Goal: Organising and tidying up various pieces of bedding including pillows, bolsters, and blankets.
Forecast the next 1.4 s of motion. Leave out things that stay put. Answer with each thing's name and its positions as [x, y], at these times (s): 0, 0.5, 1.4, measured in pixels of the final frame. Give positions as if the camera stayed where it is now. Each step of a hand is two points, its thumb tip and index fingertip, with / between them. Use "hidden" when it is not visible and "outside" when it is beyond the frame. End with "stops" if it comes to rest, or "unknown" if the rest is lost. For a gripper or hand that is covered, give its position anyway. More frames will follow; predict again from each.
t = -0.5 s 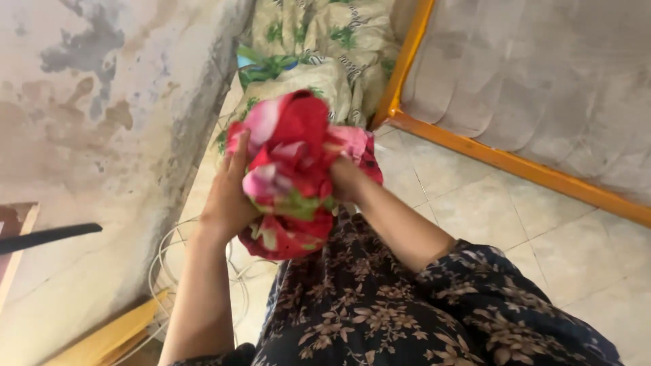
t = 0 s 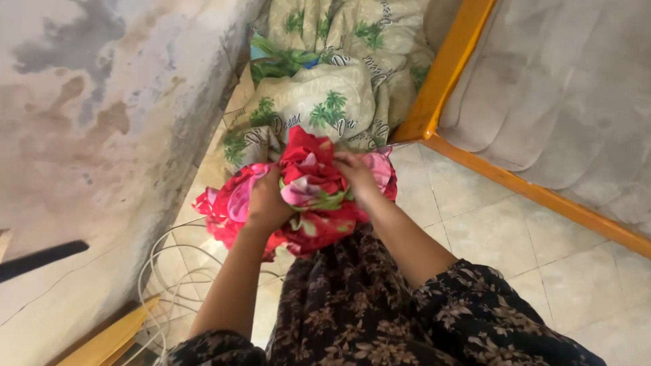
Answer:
red floral bedsheet: [302, 198] [320, 153] [309, 157]
beige palm-print blanket: [325, 86] [328, 92] [306, 92]
left hand: [304, 204]/[283, 172] [337, 136]/[315, 108] [321, 156]/[301, 131]
right hand: [335, 165]/[329, 156] [371, 140]/[377, 134] [343, 130]/[344, 129]

